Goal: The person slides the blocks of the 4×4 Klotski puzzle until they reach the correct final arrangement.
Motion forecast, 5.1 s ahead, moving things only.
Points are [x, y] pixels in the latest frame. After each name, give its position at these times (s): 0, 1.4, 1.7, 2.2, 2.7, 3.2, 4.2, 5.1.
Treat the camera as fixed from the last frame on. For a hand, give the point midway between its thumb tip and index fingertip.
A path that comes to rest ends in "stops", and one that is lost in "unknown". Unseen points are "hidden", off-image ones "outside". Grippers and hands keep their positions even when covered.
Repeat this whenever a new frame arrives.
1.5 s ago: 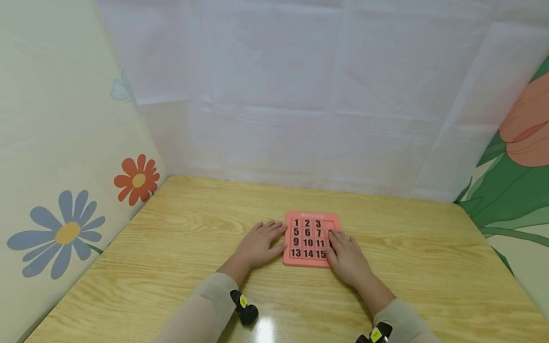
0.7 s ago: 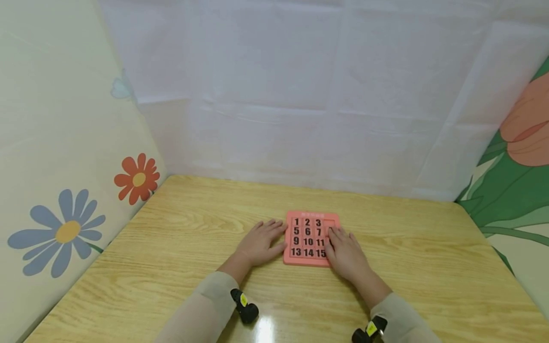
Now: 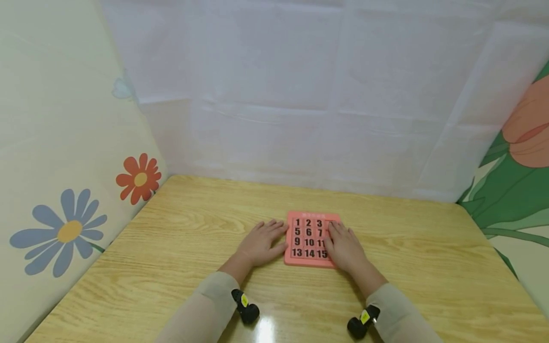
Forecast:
right hand: [309, 228] [312, 243] unknown

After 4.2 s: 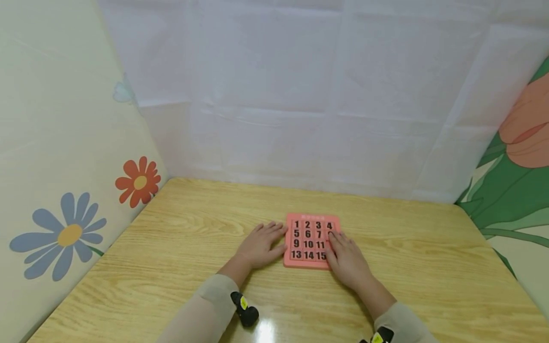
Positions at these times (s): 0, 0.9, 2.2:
right hand: [309, 240] [314, 259] [313, 257]

